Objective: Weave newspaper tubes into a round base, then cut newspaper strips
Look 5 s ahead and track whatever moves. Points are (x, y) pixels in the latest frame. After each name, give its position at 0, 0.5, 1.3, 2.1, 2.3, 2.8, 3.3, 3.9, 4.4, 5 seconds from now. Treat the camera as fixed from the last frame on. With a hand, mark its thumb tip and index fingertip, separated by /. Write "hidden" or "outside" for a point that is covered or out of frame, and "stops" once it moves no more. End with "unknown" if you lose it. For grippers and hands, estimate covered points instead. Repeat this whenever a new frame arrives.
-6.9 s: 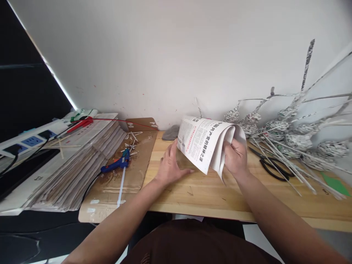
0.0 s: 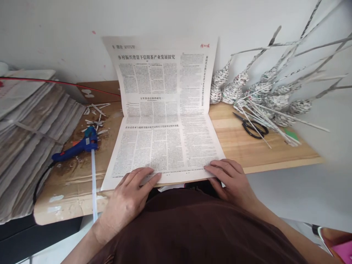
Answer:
left hand: (144, 186)/(160, 176) (148, 185)/(160, 175) (150, 185)/(160, 174) (184, 175)/(186, 171) (188, 172)/(190, 172) (183, 182)/(189, 184) (184, 178)/(188, 183) (182, 177)/(184, 176) (181, 183)/(187, 183) (181, 180)/(183, 179)
right hand: (213, 176)/(206, 166) (225, 162)/(224, 155) (231, 159)/(229, 155) (199, 166)/(191, 155) (194, 172)/(185, 159) (193, 181)/(182, 165) (191, 181)/(184, 164) stops

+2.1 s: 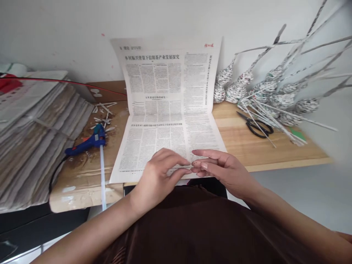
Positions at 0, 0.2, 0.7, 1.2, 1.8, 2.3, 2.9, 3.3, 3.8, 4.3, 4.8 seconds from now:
left hand: (187, 170)/(188, 166) (190, 168)/(193, 168) (185, 177)/(191, 179) (187, 174)/(190, 178) (185, 172)/(186, 171) (184, 178)/(190, 177) (184, 175)/(186, 174) (183, 177)/(188, 177) (182, 180)/(188, 180) (173, 177)/(172, 177) (142, 187)/(143, 187)
right hand: (202, 162)/(194, 152) (196, 168)/(188, 156) (195, 176)/(184, 161) (194, 176)/(186, 160) (194, 172)/(186, 157) (192, 175)/(185, 159) (193, 173)/(187, 157) (193, 175)/(185, 160) (193, 176)/(186, 160) (197, 167)/(198, 173) (197, 166)/(196, 173)

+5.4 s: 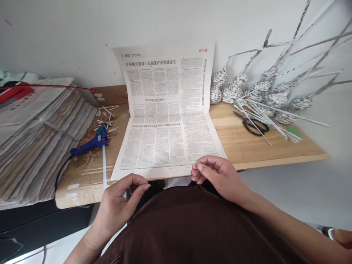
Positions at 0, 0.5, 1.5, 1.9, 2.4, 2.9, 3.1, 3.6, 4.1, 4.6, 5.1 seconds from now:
left hand: (147, 186)/(146, 186) (134, 172)/(139, 177) (156, 180)/(160, 165) (157, 179)/(165, 169) (147, 180)/(155, 171) (149, 180)/(157, 172) (148, 181)/(156, 171) (174, 203)/(185, 194) (148, 181)/(158, 171) (148, 182)/(158, 171) (152, 180)/(159, 168)
right hand: (196, 165)/(195, 172) (206, 163)/(206, 169) (208, 169)/(198, 165) (211, 169)/(201, 161) (211, 170)/(204, 159) (198, 184)/(188, 178) (200, 173)/(193, 164) (200, 174)/(194, 160) (203, 173)/(196, 167) (204, 174)/(197, 166) (197, 173)/(197, 163)

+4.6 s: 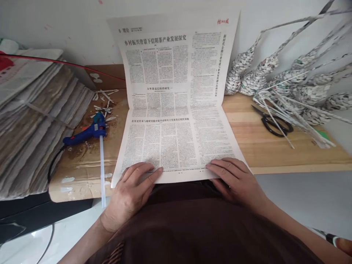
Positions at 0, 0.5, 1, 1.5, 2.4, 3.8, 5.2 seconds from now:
left hand: (151, 181)/(163, 171) (155, 178)/(164, 167) (153, 177)/(164, 167) (152, 178)/(161, 167) (153, 177)/(160, 167) (157, 160)/(148, 151) (126, 156)/(118, 140)
right hand: (214, 176)/(207, 167) (207, 175)/(207, 164) (216, 173)/(206, 165) (218, 172)/(209, 166) (216, 170)/(209, 166) (203, 158)/(215, 155) unknown

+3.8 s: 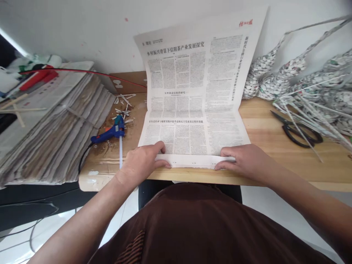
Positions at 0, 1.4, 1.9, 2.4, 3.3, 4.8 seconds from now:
left hand: (168, 162)/(161, 153) (141, 157)/(135, 141) (142, 171)/(153, 156) (160, 184)/(162, 159) (168, 175)/(180, 161) (179, 179)/(190, 163)

